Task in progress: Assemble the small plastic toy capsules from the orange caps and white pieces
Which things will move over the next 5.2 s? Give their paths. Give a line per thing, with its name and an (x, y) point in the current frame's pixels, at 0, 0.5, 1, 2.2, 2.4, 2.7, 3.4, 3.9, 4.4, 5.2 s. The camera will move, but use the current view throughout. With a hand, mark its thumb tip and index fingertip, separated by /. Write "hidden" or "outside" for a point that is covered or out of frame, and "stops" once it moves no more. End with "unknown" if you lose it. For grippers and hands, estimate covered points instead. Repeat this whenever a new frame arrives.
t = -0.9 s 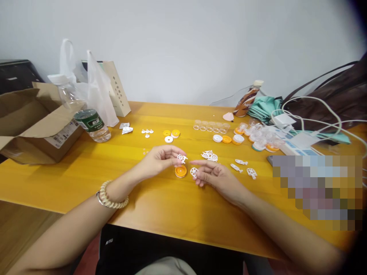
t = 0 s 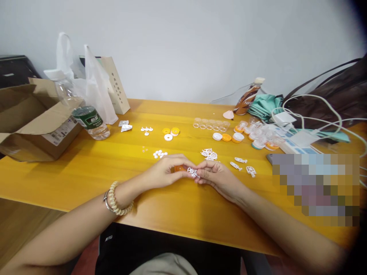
white lattice basket piece: (193, 173) (193, 171) (195, 166) (200, 156) (194, 157) (181, 158) (186, 162) (187, 164) (187, 163) (181, 158)
white lattice basket piece: (190, 170) (190, 168) (192, 166) hidden hidden (189, 190) (183, 160) (184, 164) (185, 163) (180, 157)
left hand: (192, 175)/(198, 170) (193, 171)/(195, 165) (191, 170)/(197, 165) (207, 191)/(205, 192) (197, 193)/(199, 194) (187, 197)/(200, 196) (184, 165)/(184, 160) (185, 167)/(192, 161) (187, 168)/(191, 162) (182, 160)/(182, 157)
right hand: (196, 171)/(196, 171) (195, 171)/(195, 172) (201, 167)/(198, 166) (203, 161)/(206, 156) (196, 160)/(197, 152) (183, 164)/(183, 155) (191, 167)/(192, 154) (191, 167)/(193, 154) (190, 167)/(194, 157) (185, 172)/(194, 156)

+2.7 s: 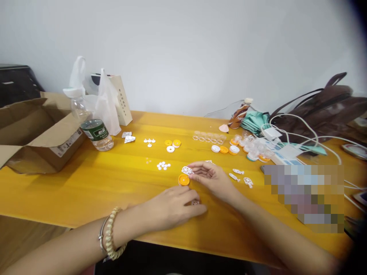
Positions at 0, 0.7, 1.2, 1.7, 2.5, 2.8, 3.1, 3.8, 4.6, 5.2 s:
orange capsule cap: (183, 180) (183, 180) (183, 180) (183, 180) (183, 180) (185, 182) (185, 182) (185, 183) (190, 181) (192, 178)
white lattice basket piece: (187, 170) (192, 174) (192, 176) (193, 176) (187, 170) (184, 175) (184, 176) (186, 178) (190, 178) (190, 171)
white lattice basket piece: (196, 202) (190, 173) (190, 176) (191, 175) (186, 169) (184, 175) (184, 176) (186, 178) (190, 178) (189, 171)
left hand: (194, 209)/(206, 208) (191, 177)/(190, 173) (191, 179)/(197, 174) (194, 181)/(197, 174) (188, 173)/(188, 170) (185, 177)/(188, 177) (184, 178)/(188, 179) (186, 179)/(190, 180) (194, 139)/(197, 129) (196, 144)/(196, 136)
right hand: (190, 176)/(189, 168) (196, 179)/(196, 167) (197, 179)/(197, 167) (196, 180)/(199, 170) (191, 184)/(199, 168) (183, 189)/(187, 173) (185, 186)/(187, 173) (185, 186)/(188, 173) (186, 188)/(189, 178) (189, 183)/(190, 173)

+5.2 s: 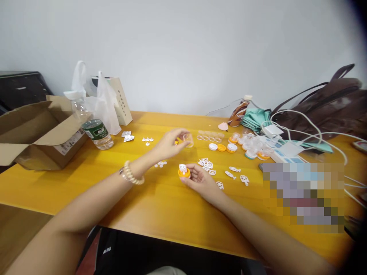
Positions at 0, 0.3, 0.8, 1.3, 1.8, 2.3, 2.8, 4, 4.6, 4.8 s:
white lattice basket piece: (183, 168) (182, 165) (182, 167) (182, 168) (182, 169) (182, 170) (181, 173) (179, 174) (181, 172) (183, 173)
clear plastic capsule cup: (189, 140) (175, 157) (179, 164) (180, 166) (180, 168) (180, 169) (179, 173) (177, 174) (180, 171) (181, 170)
left hand: (190, 142)/(190, 134) (176, 162)/(178, 151) (181, 170)/(183, 160) (183, 170)/(182, 164) (182, 171)/(184, 163) (183, 173)/(183, 159) (182, 175)/(182, 170) (185, 182)/(175, 174) (185, 176)/(182, 172) (181, 171)/(184, 165)

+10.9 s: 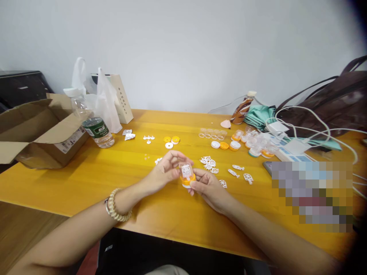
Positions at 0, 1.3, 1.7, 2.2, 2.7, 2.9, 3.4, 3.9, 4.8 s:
orange capsule cap: (188, 181) (189, 178) (188, 174) (189, 178) (189, 181) (193, 184) (248, 134) hidden hidden
left hand: (179, 169)/(184, 158) (189, 181)/(199, 172) (189, 176)/(194, 173) (190, 179)/(199, 175) (191, 177)/(195, 171) (191, 178)/(199, 167) (176, 156)/(187, 162) (180, 161)/(189, 167) (183, 164)/(191, 170)
right hand: (188, 185)/(183, 178) (195, 179)/(189, 187) (189, 177)/(186, 183) (194, 178)/(189, 187) (191, 178)/(187, 182) (195, 178)/(191, 185) (255, 128)/(242, 132) (247, 138)/(244, 134) (246, 141)/(242, 132)

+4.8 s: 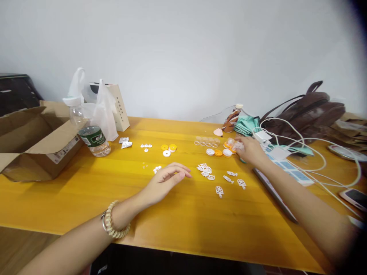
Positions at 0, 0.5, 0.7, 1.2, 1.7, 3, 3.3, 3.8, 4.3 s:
white-topped round cap: (210, 152) (210, 152) (208, 151) (192, 151) stops
orange round cap: (218, 153) (218, 153) (216, 152) (200, 151) stops
white-topped orange cap: (228, 152) (227, 152) (223, 151) (208, 151) (205, 150) stops
white disc with center hole: (166, 154) (166, 154) (166, 154) (166, 154) (166, 154) (169, 153) (180, 170) (180, 175) (180, 175)
left hand: (184, 173)/(191, 178) (184, 172)/(191, 178) (186, 177)/(193, 181) (194, 193)/(200, 196) (144, 147)/(143, 146) (166, 155)/(165, 158) (172, 170)/(175, 172) (159, 157)/(161, 156) (143, 162)/(144, 162)
right hand: (237, 149)/(233, 141) (226, 155)/(225, 149) (222, 155)/(221, 150) (208, 155)/(206, 149) (205, 158)/(203, 152) (205, 163)/(202, 158) (205, 164)/(201, 159) (205, 163)/(201, 160) (178, 183)/(177, 172)

